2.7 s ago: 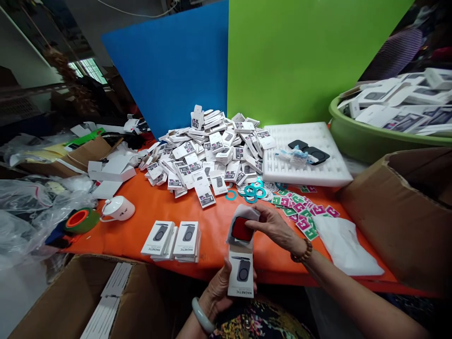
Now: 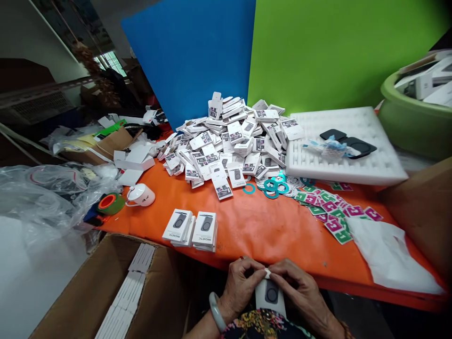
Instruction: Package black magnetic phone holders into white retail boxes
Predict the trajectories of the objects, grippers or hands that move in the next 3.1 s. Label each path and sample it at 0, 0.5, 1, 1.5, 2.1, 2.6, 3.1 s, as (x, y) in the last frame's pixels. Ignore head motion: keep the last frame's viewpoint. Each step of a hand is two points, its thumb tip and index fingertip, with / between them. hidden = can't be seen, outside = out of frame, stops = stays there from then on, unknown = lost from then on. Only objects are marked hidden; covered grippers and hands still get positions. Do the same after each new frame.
white retail box: (270, 295) (270, 293) (270, 299) (240, 271) (201, 228) (201, 232) (231, 237)
stack of white retail boxes: (205, 232) (205, 232) (205, 232) (205, 232) (205, 232) (205, 237) (222, 234)
left hand: (266, 270)/(268, 272) (265, 259)/(267, 268) (266, 282)/(268, 279) (233, 261)/(227, 250) (190, 259)/(193, 253) (201, 239)/(202, 237) (226, 245)/(200, 234)
right hand: (274, 276)/(270, 278) (268, 264)/(272, 272) (273, 288)/(266, 281) (247, 264)/(242, 242) (204, 221)/(207, 217) (194, 216)/(201, 226) (230, 223)/(219, 219)

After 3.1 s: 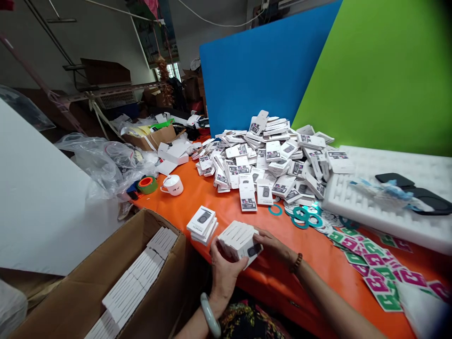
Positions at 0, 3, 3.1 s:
stack of white retail boxes: (239, 243) (193, 244) (169, 249)
left hand: (244, 255)/(219, 235) (175, 272)/(169, 231) (146, 288)/(142, 243)

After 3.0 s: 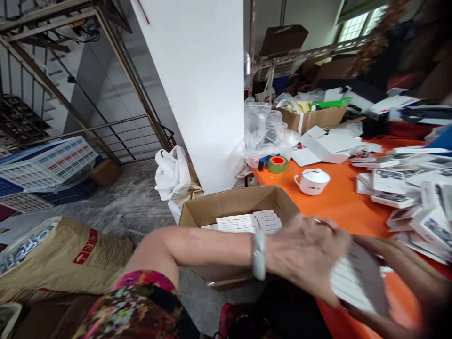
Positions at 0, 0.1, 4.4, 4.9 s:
stack of white retail boxes: (357, 278) (307, 246) (208, 251) (208, 251)
left hand: (345, 294)/(352, 242) (294, 266)/(301, 222) (229, 223)/(226, 225) (357, 294)/(335, 266)

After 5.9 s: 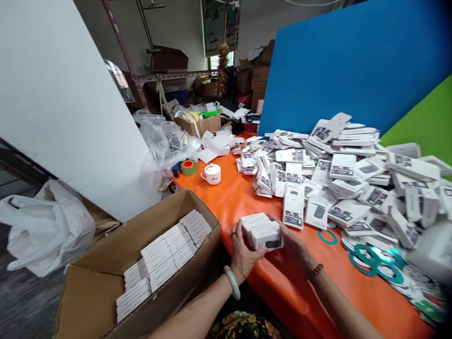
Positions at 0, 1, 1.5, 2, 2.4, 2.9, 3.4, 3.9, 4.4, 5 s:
stack of white retail boxes: (261, 233) (267, 235) (275, 240) (145, 239) (129, 261) (132, 267) (131, 272) stops
left hand: (264, 248)/(241, 220) (269, 264)/(257, 217) (277, 256)/(265, 220) (138, 270)/(138, 229) (124, 276)/(125, 250) (125, 283)/(127, 253) (123, 287)/(126, 255) (125, 284)/(130, 253) (125, 281)/(129, 255) (128, 279)/(134, 253)
right hand: (279, 226)/(268, 217) (277, 250)/(268, 215) unknown

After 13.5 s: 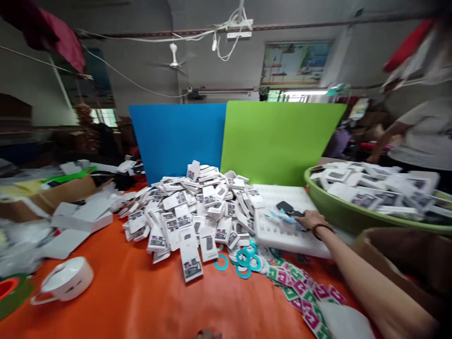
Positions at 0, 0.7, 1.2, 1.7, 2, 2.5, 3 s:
black phone holder with white pads: (293, 220) (300, 214) (251, 287) (232, 322) (222, 329) outside (218, 338)
black magnetic phone holder: (292, 211) (315, 209) (272, 284) (255, 322) (266, 316) (260, 325) (260, 325)
right hand: (295, 217)/(303, 218) (308, 213)/(313, 214) (272, 291)/(268, 281) (255, 331)/(251, 320) (267, 324)/(264, 316) outside/(265, 317) outside/(267, 322)

